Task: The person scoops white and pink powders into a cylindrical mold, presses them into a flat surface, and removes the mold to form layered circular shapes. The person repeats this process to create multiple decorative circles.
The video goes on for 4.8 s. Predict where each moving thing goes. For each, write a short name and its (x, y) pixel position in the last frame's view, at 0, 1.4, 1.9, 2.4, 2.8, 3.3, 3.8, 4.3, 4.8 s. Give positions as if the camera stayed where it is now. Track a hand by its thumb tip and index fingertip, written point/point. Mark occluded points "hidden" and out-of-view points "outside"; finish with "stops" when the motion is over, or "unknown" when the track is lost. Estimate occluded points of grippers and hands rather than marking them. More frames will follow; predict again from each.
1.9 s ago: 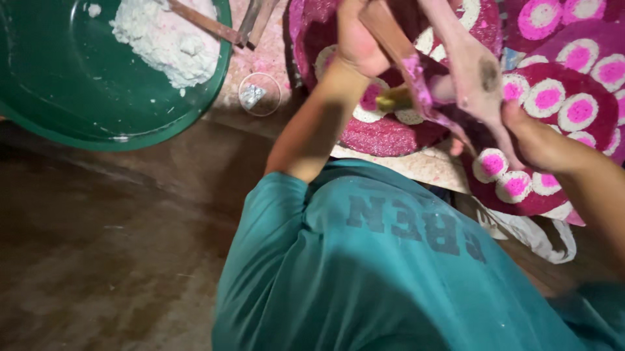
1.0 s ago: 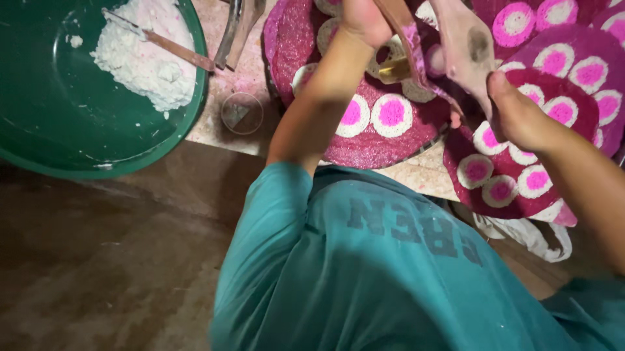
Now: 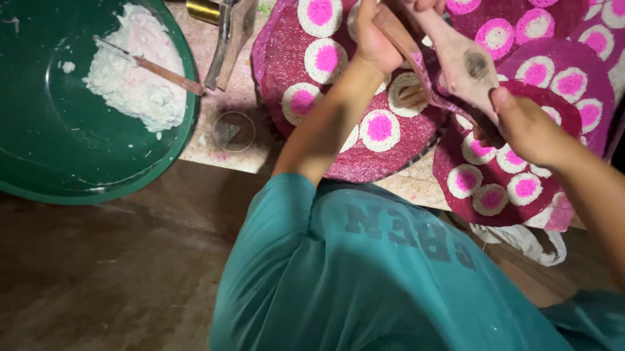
pink-stained wooden dough press with brass barrel: (454, 76) (439, 24) (397, 4) outside outside outside stops
red mesh mat with nine white and pink circles: (359, 86) (359, 86) (359, 86) (359, 86) (359, 86) (359, 86) (359, 86) (359, 86) (308, 132)
right hand: (502, 89)/(486, 126) (476, 42)/(466, 65) (429, 23)/(427, 46) (435, 10)/(414, 36) outside outside (415, 217)/(423, 210) (384, 204)/(397, 194) (391, 148)/(401, 140)

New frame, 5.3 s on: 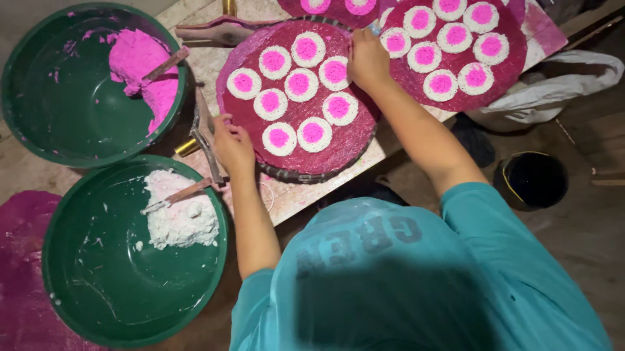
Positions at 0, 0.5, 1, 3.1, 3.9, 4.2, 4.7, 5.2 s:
pink-stained wooden dough press with brass barrel: (225, 31) (225, 31) (225, 31) (225, 31) hidden hidden (269, 1) outside
red mesh mat with nine white and pink circles: (299, 96) (329, 85) (520, 24) (504, 15) stops
thin white ring mold: (264, 195) (264, 195) (264, 195) (264, 195) (295, 167) (312, 118) stops
left hand: (240, 130)/(231, 120) (267, 109)/(260, 90) (437, 29)/(446, 1) (124, 331)/(120, 320) (285, 169)/(278, 162) (295, 153)/(275, 145) (307, 141)/(292, 136) (302, 130)/(268, 133)
right hand: (352, 48)/(356, 43) (370, 29)/(373, 26) (598, 0)/outside (298, 109)/(294, 105) (294, 153)/(280, 142) (313, 95)/(312, 91) outside outside

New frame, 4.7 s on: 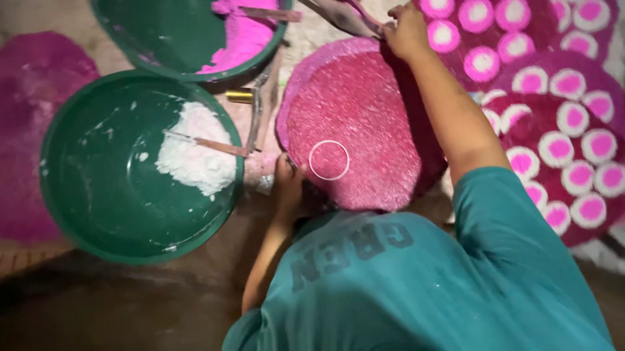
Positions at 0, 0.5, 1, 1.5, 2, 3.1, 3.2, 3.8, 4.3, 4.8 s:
pink-stained wooden dough press with brass barrel: (350, 16) outside (347, 237) (196, 255) (153, 96) (114, 40) (114, 38) (133, 18) (182, 68) (170, 99)
wooden-handled spatula with pink dough: (269, 14) (269, 14) (269, 14) (269, 14) (269, 14) outside outside (282, 22) (232, 30) (193, 88)
left hand: (304, 166)/(292, 152) (305, 162)/(271, 146) (371, 229)/(374, 201) (248, 243)/(254, 229) (176, 109)/(189, 115) (115, 18)/(93, 6) (117, 16)/(92, 4) (144, 20)/outside (180, 97)/(152, 52) (193, 123)/(161, 75)
right hand: (380, 23)/(388, 7) outside (387, 203)/(374, 178) (382, 235)/(379, 214) outside outside outside (287, 30)/(275, 28) (230, 36)/(222, 23) (188, 100)/(175, 88)

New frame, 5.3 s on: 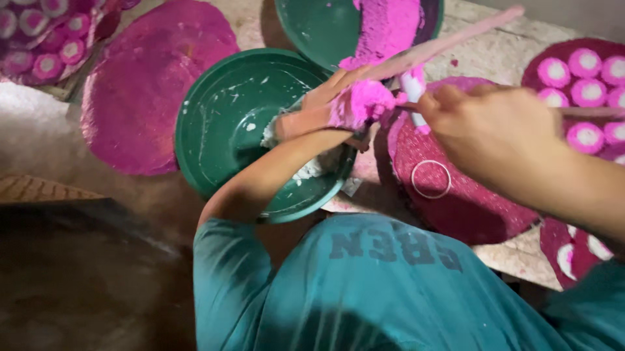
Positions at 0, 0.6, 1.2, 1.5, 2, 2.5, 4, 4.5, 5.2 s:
pink-stained wooden dough press with brass barrel: (363, 102) (450, 124) (488, 155) (461, 140) (474, 152) (463, 113) (523, 185) (526, 217) (536, 188)
wooden-handled spatula with pink dough: (420, 107) (557, 152) (569, 191) (603, 188) (559, 182) (489, 168) hidden hidden hidden
left hand: (362, 141)/(371, 89) (458, 135)/(463, 119) (502, 167)/(507, 148) (473, 151)/(475, 128) (487, 147)/(488, 123) (474, 104)/(468, 60) (483, 200)/(486, 176) (513, 224)/(518, 206) (456, 127)/(482, 119)
right hand: (453, 124)/(438, 101) (618, 173)/(587, 148) (584, 206)/(582, 192) outside (554, 188)/(544, 165) (501, 188)/(505, 160) (617, 206)/outside (579, 234)/(590, 164) (608, 199)/(565, 216)

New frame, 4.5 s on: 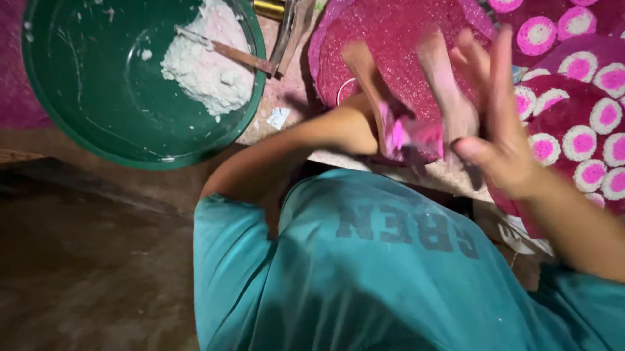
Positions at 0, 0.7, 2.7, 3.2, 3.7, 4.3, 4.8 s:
pink-stained wooden dough press with brass barrel: (422, 132) (447, 93) (420, 90) (431, 82) (413, 88) (559, 84) (561, 87)
thin white ring mold: (352, 94) (352, 94) (352, 94) (352, 94) (352, 94) (390, 102) (366, 46)
round woven tray lined with red and purple mats: (405, 68) (405, 68) (405, 68) (405, 68) (405, 68) (405, 68) (425, 68)
left hand: (414, 140)/(422, 117) (356, 21)/(386, 6) unknown
right hand: (461, 150)/(485, 58) (516, 98)/(478, 121) (465, 100)/(467, 130) (468, 96)/(485, 129) (453, 102)/(448, 137) (617, 138)/(533, 114) (614, 147)/(525, 123)

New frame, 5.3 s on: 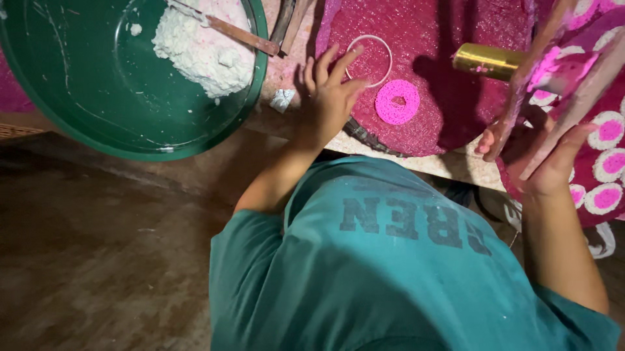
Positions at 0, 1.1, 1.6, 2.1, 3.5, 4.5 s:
pink-stained wooden dough press with brass barrel: (549, 73) (399, 45) (385, 34) (416, 20) (522, 56) (401, 35)
right hand: (599, 135)/(507, 113) (437, 51)/(449, 92) (419, 45)/(427, 81) (451, 36)/(450, 62) (547, 106)/(494, 100) (443, 38)/(442, 83)

